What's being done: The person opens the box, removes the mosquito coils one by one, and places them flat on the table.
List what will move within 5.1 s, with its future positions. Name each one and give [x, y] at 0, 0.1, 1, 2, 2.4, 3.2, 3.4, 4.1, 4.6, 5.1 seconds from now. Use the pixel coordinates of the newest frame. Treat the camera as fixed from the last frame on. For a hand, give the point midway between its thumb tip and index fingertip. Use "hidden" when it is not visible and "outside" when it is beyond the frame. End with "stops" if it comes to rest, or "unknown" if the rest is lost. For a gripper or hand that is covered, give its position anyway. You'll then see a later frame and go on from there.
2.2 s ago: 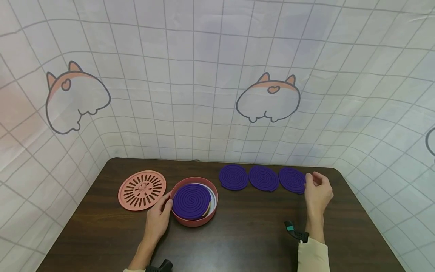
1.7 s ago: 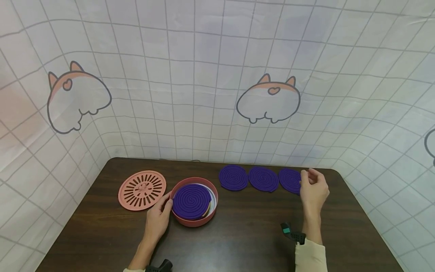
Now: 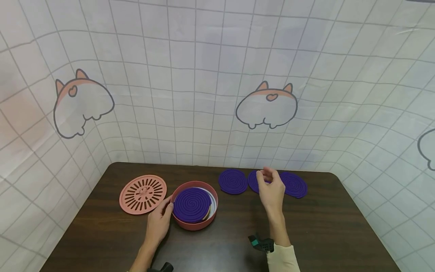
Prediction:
right hand: [258, 169] [257, 169] [232, 174] [217, 181] [212, 185] [207, 191] stops

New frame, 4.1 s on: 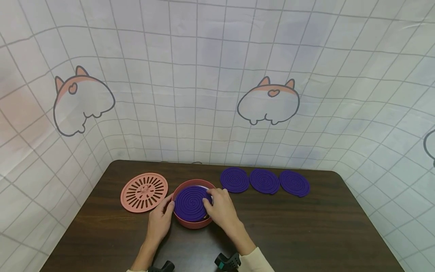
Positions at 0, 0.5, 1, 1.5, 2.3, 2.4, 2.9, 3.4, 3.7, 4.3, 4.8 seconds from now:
purple mosquito coil: [194, 203] [193, 203] [192, 203] [192, 203] [192, 202] [192, 202] [193, 201] [195, 199] [196, 197] [201, 195] [208, 193]
right hand: [205, 193] [205, 192] [205, 192] [203, 193] [200, 198] [200, 198] [202, 195] [204, 194] [205, 193] [210, 191] [217, 189]

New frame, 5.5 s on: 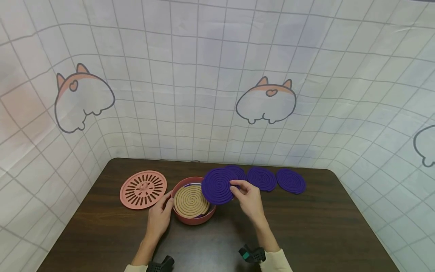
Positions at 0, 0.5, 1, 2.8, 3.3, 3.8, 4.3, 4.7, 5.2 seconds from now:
purple mosquito coil: [220, 186] [232, 184] [239, 186] [237, 205] stops
right hand: [229, 183] [240, 183] [246, 186] [246, 203] [247, 202] [249, 203] [249, 203] [249, 203] [248, 197]

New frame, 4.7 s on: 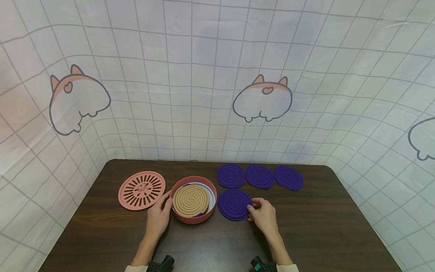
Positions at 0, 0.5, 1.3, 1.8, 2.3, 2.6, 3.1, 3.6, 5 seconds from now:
right hand: [248, 201] [247, 195] [239, 184] [230, 181] [221, 181] [215, 182] [209, 185] [206, 188] [203, 192]

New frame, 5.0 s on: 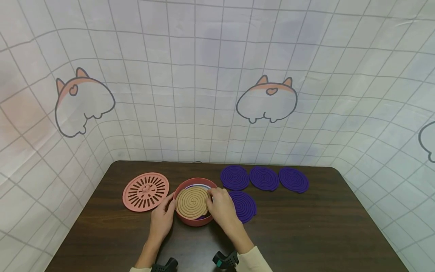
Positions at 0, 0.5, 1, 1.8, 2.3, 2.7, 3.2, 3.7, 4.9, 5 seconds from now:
tan mosquito coil: [193, 202] [192, 202] [192, 202] [192, 202] [192, 202] [192, 201] [194, 198] [196, 196] [212, 192] [213, 192]
right hand: [207, 194] [205, 191] [203, 192] [201, 194] [201, 195] [201, 194] [204, 191] [206, 190] [223, 187] [224, 187]

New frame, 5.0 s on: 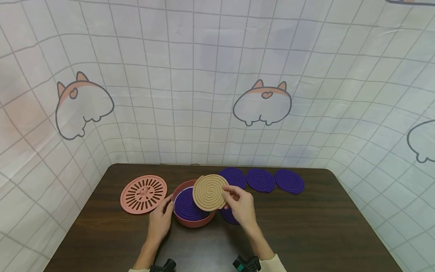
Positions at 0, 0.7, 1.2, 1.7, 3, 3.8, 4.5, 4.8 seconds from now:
tan mosquito coil: [211, 193] [224, 191] [233, 190] [243, 189] [260, 197] [269, 201] [269, 206] [269, 207]
right hand: [222, 188] [234, 188] [244, 187] [253, 187] [269, 195] [278, 198] [279, 201] [279, 202]

